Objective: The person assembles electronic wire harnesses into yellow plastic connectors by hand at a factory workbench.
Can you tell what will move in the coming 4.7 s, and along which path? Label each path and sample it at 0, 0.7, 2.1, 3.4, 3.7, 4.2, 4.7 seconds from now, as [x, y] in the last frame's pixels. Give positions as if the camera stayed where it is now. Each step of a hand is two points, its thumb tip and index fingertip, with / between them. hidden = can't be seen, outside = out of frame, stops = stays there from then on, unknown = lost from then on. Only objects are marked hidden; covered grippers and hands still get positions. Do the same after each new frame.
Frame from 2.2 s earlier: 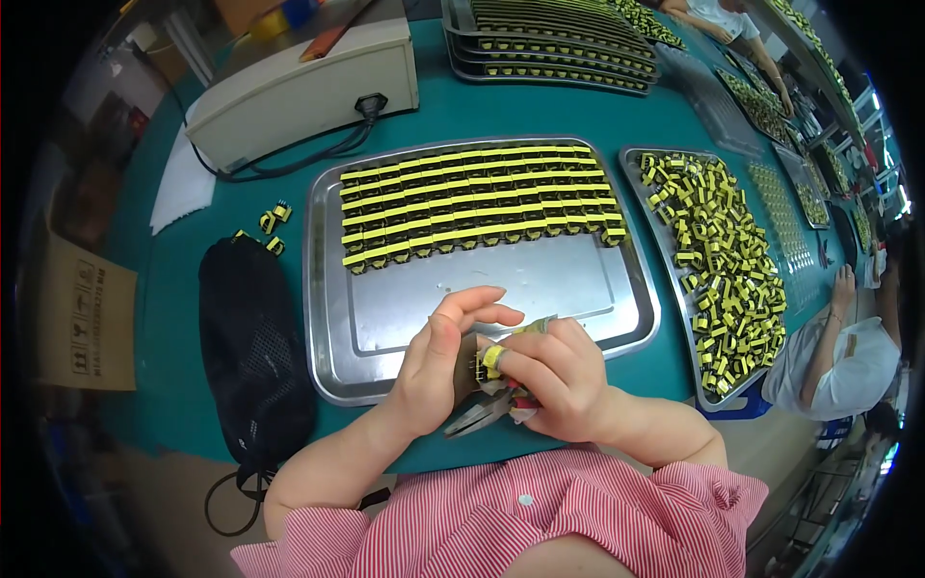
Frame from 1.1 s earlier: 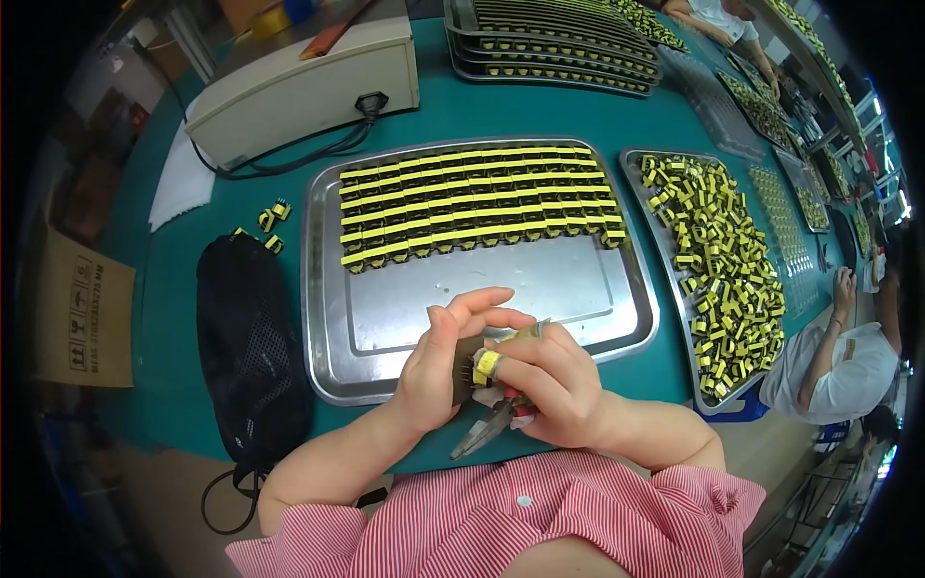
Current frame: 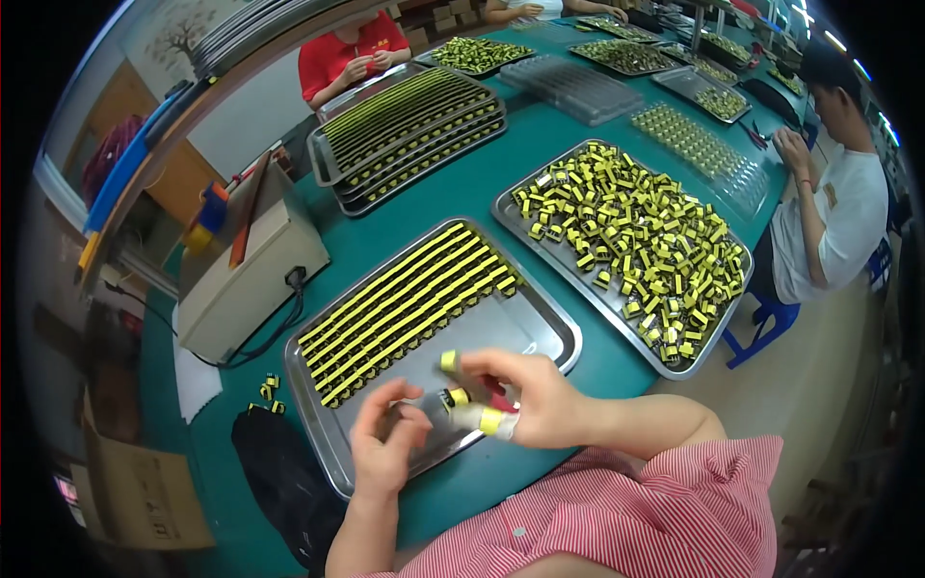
red-handled pliers: [494, 393] [580, 330] [602, 366] [487, 367] [439, 379] [452, 381] [455, 385]
small yellow and black component: [455, 397] [424, 328] [494, 300] stops
small yellow and black component: hidden hidden hidden [455, 384] [420, 405] [407, 403] [394, 401]
small brown plate: [390, 420] [426, 380] hidden [427, 405] [399, 428] [387, 426] [374, 427]
left hand: [412, 416]/[404, 382] [427, 340]/[422, 314] [491, 304]/[491, 281] [453, 392]/[451, 372] [418, 414]/[418, 395] [411, 413]/[405, 394] [409, 411]/[384, 393]
right hand: [462, 416]/[453, 368] [579, 314]/[542, 318] [575, 404]/[575, 350] [476, 392]/[477, 369] [435, 408]/[438, 389] [451, 402]/[448, 370] [461, 401]/[461, 372]

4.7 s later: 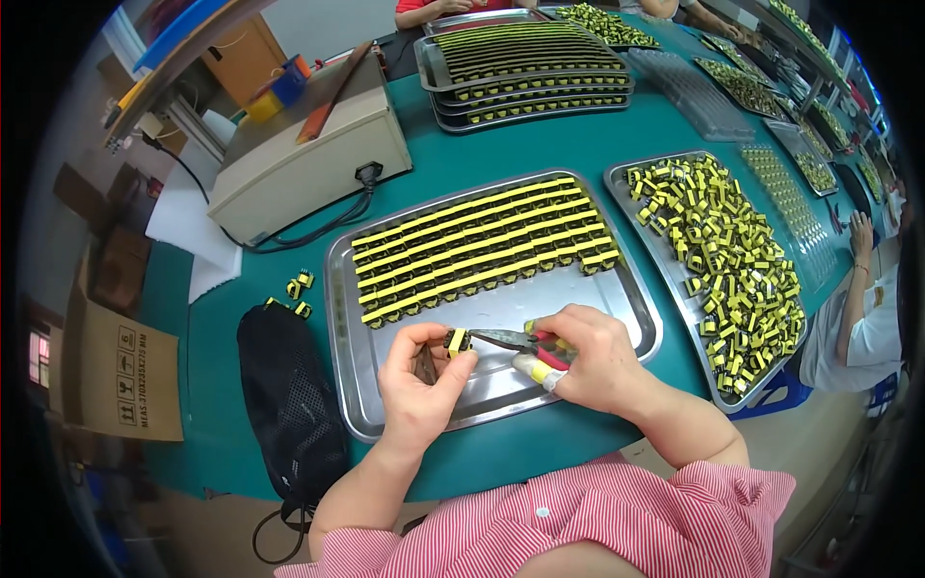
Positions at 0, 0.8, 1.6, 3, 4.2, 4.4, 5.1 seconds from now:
red-handled pliers: [528, 344] [525, 345] [531, 350] [540, 329] [512, 430] [504, 432] [504, 435]
small yellow and black component: [458, 342] [458, 340] [461, 346] [505, 354] [502, 396] [496, 396] [495, 397]
small brown plate: [425, 366] [425, 364] [434, 371] [472, 370] [479, 401] stops
left hand: [472, 358]/[448, 330] [473, 353]/[446, 331] [473, 360]/[447, 341] [505, 372]/[503, 337] [444, 355]/[503, 329] [465, 355]/[511, 333] [452, 349]/[521, 331]
right hand: [528, 363]/[540, 332] [525, 366]/[538, 334] [535, 366]/[546, 339] [521, 352]/[500, 356] [531, 409]/[510, 391] [529, 411]/[504, 393] [527, 418]/[505, 395]

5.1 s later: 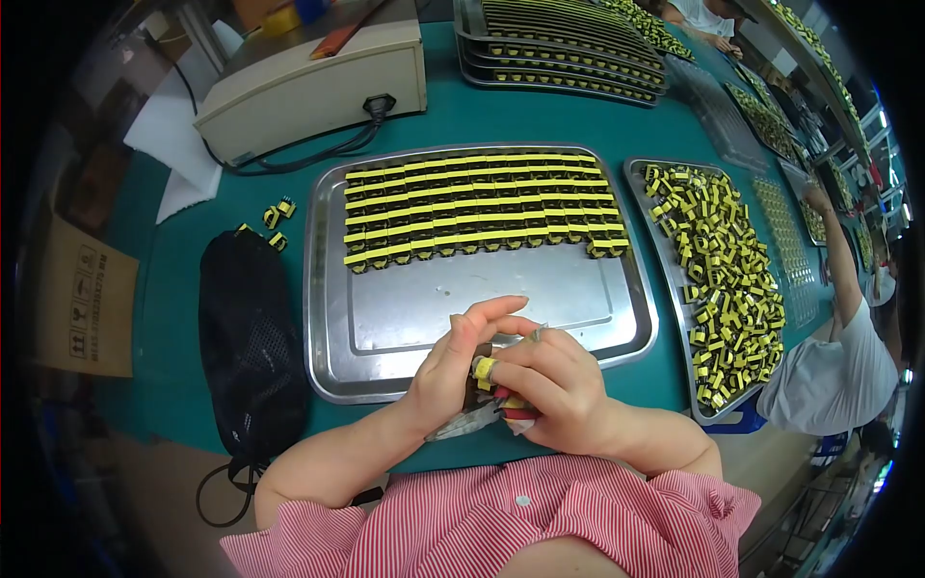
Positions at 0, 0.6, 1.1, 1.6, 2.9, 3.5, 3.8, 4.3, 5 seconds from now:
red-handled pliers: [488, 413] [529, 327] [650, 298] [654, 291] [545, 291] [518, 313] [523, 312] [540, 330] [492, 418]
small yellow and black component: [483, 370] [495, 323] [498, 261] [565, 248] [581, 249] stops
small yellow and black component: hidden hidden hidden hidden [499, 312] [484, 332] [486, 336] [494, 338] [480, 377]
small brown plate: [473, 379] hidden hidden hidden [452, 337] [435, 345] [436, 346] [449, 357] [450, 377]
left hand: [452, 310]/[521, 302] [465, 330]/[467, 288] [481, 274]/[477, 236] [549, 256]/[557, 231] [492, 330]/[498, 296] [477, 340]/[475, 317] [476, 342]/[484, 314] [445, 324]/[472, 288] [415, 321]/[485, 302]
right hand: [513, 397]/[500, 371] [511, 360]/[533, 298] [650, 316]/[666, 288] [676, 298]/[670, 288] [528, 295]/[502, 305] [506, 318]/[475, 333] [508, 325]/[481, 334] [503, 359]/[498, 324] [509, 394]/[490, 367]

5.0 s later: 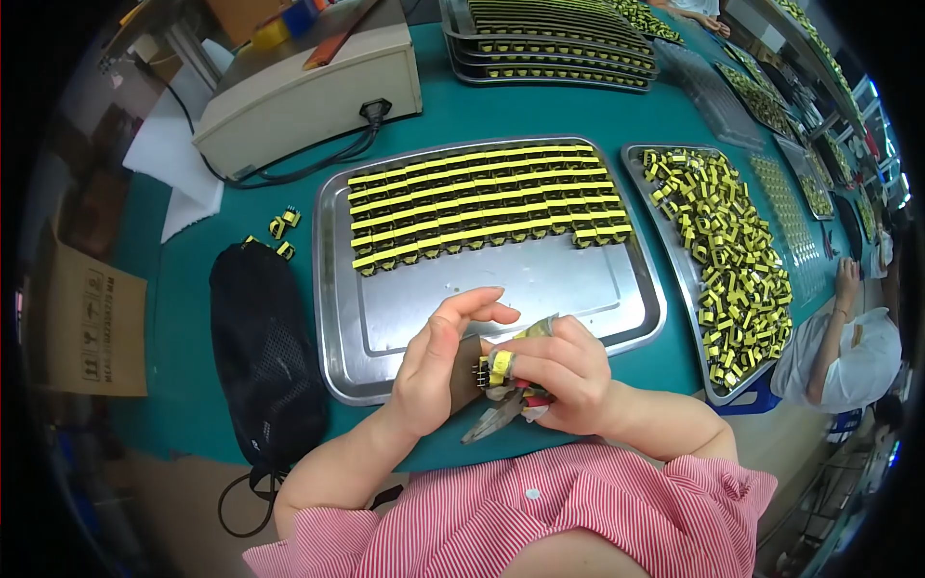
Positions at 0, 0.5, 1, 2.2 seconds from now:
red-handled pliers: [509, 409] [491, 413] [494, 415] [498, 440]
small yellow and black component: [494, 368] [487, 370] [489, 372] [489, 396]
left hand: [428, 317]/[495, 295] [452, 333]/[509, 301] [443, 317]/[516, 303] [456, 318]/[520, 316]
right hand: [524, 385]/[504, 358] [515, 396]/[501, 369] [511, 398]/[504, 369] [510, 421]/[502, 395]

